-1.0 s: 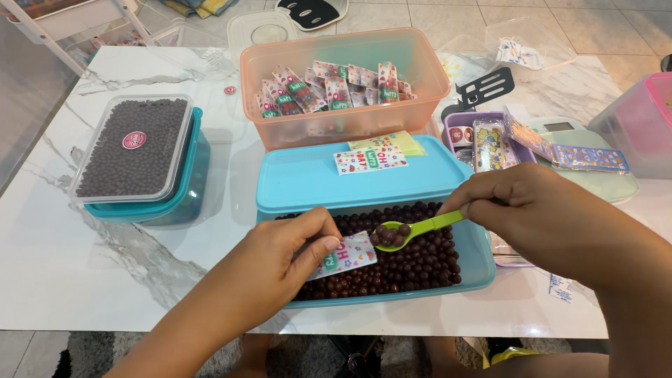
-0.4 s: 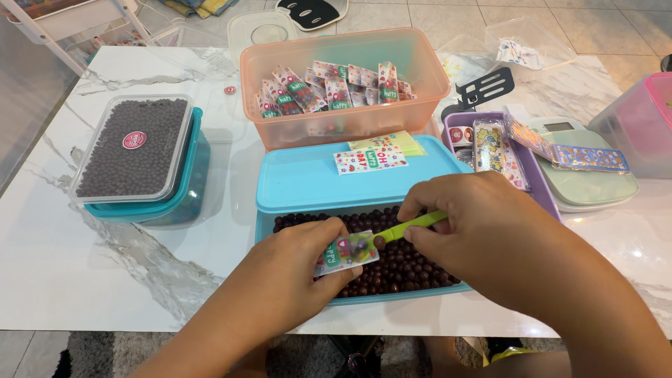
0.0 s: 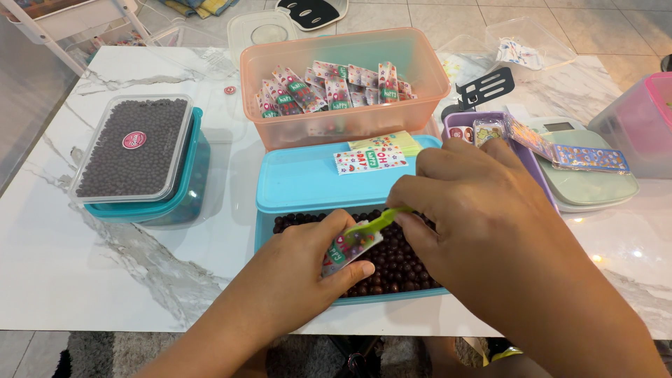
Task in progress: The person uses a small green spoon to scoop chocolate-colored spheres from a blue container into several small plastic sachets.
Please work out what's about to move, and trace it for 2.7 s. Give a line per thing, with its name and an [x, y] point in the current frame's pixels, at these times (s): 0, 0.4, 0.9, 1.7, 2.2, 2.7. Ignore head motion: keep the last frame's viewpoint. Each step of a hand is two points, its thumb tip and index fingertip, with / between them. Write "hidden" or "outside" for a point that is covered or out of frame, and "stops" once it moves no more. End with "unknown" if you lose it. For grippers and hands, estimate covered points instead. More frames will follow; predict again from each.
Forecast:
small green spoon: [383, 220] [418, 243] [366, 253] [414, 206] [401, 248] [369, 249]
printed plastic sachet: [348, 248] [342, 238] [323, 229] [350, 244] [343, 233] [318, 222]
left hand: [367, 271]/[344, 240] [352, 261]/[340, 235] [334, 252]/[324, 230] [359, 275]/[344, 248] [355, 278]/[340, 229] [338, 264]/[323, 229]
right hand: [400, 219]/[407, 210] [451, 232]/[452, 235] [379, 249]/[381, 243] [435, 200]/[438, 193] [420, 227]/[424, 232] [380, 240]/[383, 239]

